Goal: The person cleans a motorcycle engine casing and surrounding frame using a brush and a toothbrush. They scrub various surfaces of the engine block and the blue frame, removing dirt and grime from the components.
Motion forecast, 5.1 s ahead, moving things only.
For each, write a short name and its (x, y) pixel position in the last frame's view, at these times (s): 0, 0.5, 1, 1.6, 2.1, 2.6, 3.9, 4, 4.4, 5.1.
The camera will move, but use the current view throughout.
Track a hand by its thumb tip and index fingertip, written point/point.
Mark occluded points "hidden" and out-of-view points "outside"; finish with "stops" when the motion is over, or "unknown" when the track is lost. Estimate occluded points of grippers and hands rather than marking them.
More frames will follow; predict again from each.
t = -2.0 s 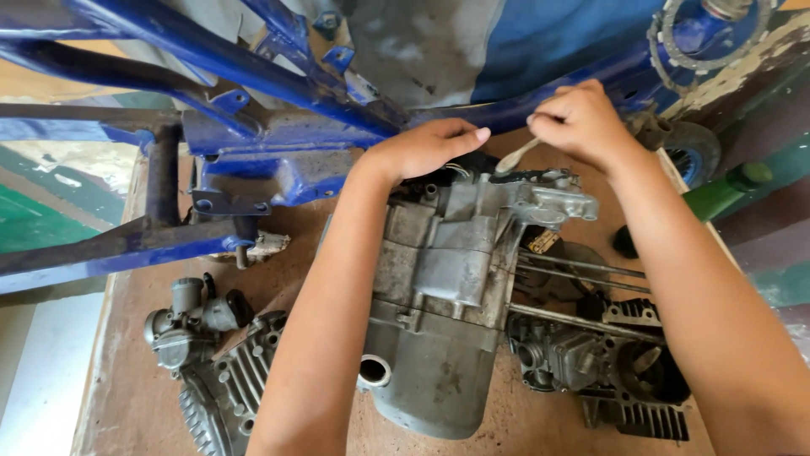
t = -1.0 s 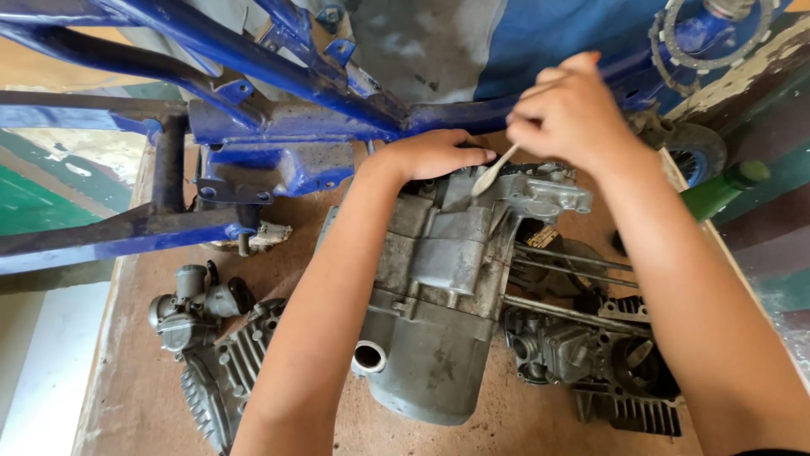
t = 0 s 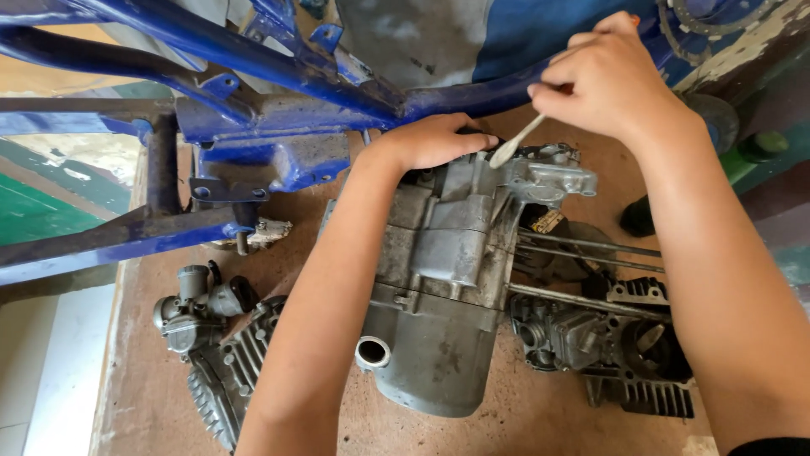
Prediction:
white and orange toothbrush: (537, 122) (538, 120) (515, 144) (531, 125) (543, 116) (519, 134) (614, 137) (587, 136) (583, 144) (601, 144)
right hand: (537, 81)/(559, 95) (535, 88)/(543, 98) (509, 116)/(538, 139) (527, 99)/(551, 121) (542, 92)/(563, 108) (517, 107)/(548, 136) (640, 87)/(647, 132) (615, 83)/(619, 141) (630, 104)/(649, 155) (668, 132)/(679, 146)

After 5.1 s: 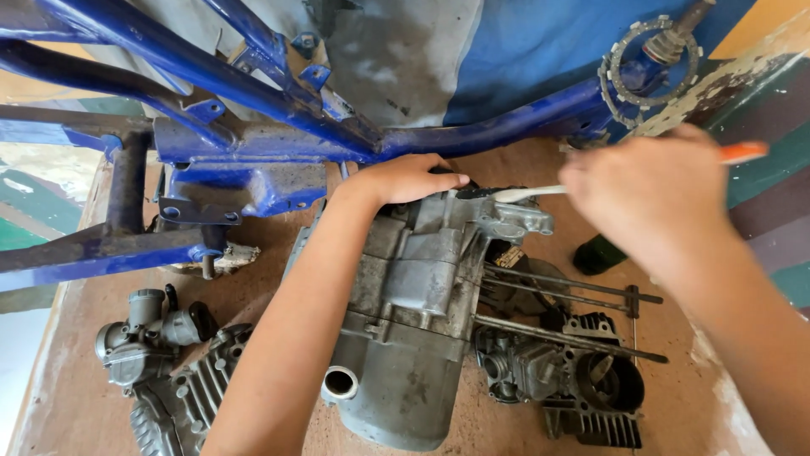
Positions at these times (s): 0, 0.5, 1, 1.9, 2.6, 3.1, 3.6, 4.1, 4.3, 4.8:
white and orange toothbrush: (561, 189) (571, 199) (561, 211) (599, 205) (617, 202) (597, 205) (620, 210) (621, 249) (624, 255) (621, 262)
right hand: (616, 182)/(625, 194) (598, 163)/(620, 215) (571, 205)/(574, 233) (607, 188)/(593, 221) (587, 211)/(622, 196) (577, 207)/(610, 200) (599, 215)/(643, 215) (629, 255)/(648, 243) (633, 261)/(645, 254) (639, 263)/(646, 263)

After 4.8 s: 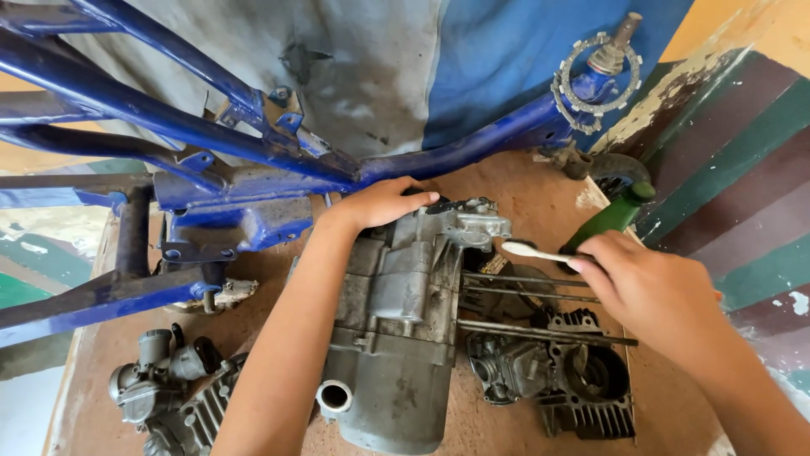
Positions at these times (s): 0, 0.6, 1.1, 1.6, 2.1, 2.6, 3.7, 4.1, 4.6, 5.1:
white and orange toothbrush: (570, 258) (526, 204) (534, 216) (537, 228) (542, 226) (541, 228) (532, 253) (528, 247) (507, 269) (496, 267)
right hand: (584, 257)/(593, 256) (522, 204)/(528, 199) (530, 214)/(547, 205) (533, 235)/(541, 223) (536, 233)/(543, 226) (531, 235)/(539, 220) (517, 263)/(531, 243) (517, 249)/(530, 237) (500, 273)/(510, 265) (495, 271)/(498, 267)

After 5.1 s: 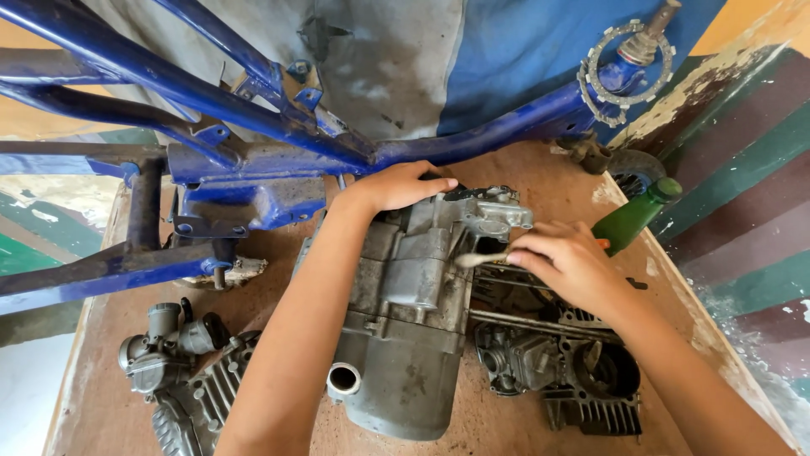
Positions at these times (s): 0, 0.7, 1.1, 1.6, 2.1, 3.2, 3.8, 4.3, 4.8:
white and orange toothbrush: (513, 255) (513, 271) (529, 267) (525, 237) (539, 217) (529, 236) stops
right hand: (512, 259)/(515, 255) (507, 277)/(514, 266) (516, 278)/(525, 268) (526, 240)/(538, 227) (530, 231)/(535, 218) (531, 241)/(522, 240) stops

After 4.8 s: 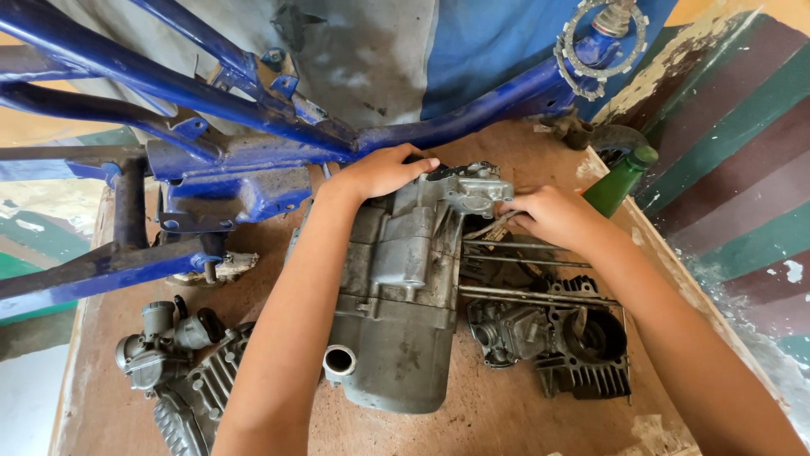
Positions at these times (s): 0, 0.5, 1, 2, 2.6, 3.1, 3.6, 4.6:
white and orange toothbrush: (510, 214) (511, 217) (512, 215) (507, 213) (513, 196) (510, 199) (505, 205) (513, 219)
right hand: (517, 220)/(509, 217) (515, 224)/(509, 221) (513, 221)/(507, 216) (513, 219)/(509, 214) (509, 199)/(518, 197) (511, 201)/(515, 198) (510, 211)/(519, 207) (515, 227)/(505, 216)

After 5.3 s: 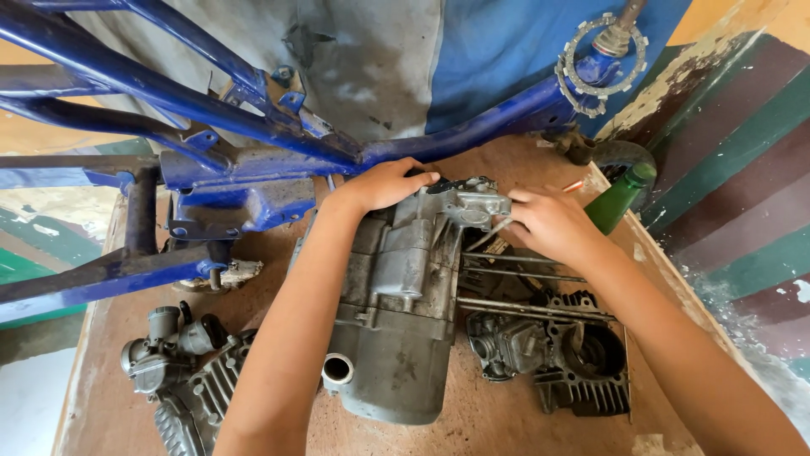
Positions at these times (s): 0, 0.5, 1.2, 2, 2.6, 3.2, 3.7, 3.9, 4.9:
white and orange toothbrush: (509, 220) (527, 181) (446, 151) (340, 123) (410, 121) (505, 178) (542, 172) (521, 203) (524, 230)
left hand: (436, 176)/(423, 171) (436, 176)/(424, 170) (423, 141)/(427, 138) (339, 83)/(369, 95) (401, 99)/(408, 97) (443, 188)/(437, 160) (454, 182)/(460, 160) (479, 192)/(470, 164) (491, 209)/(476, 171)
right hand: (513, 225)/(512, 220) (532, 192)/(520, 188) (454, 167)/(463, 170) (453, 124)/(444, 140) (440, 143)/(426, 132) (513, 167)/(541, 182) (545, 161)/(558, 178) (530, 202)/(535, 205) (532, 231)/(526, 234)

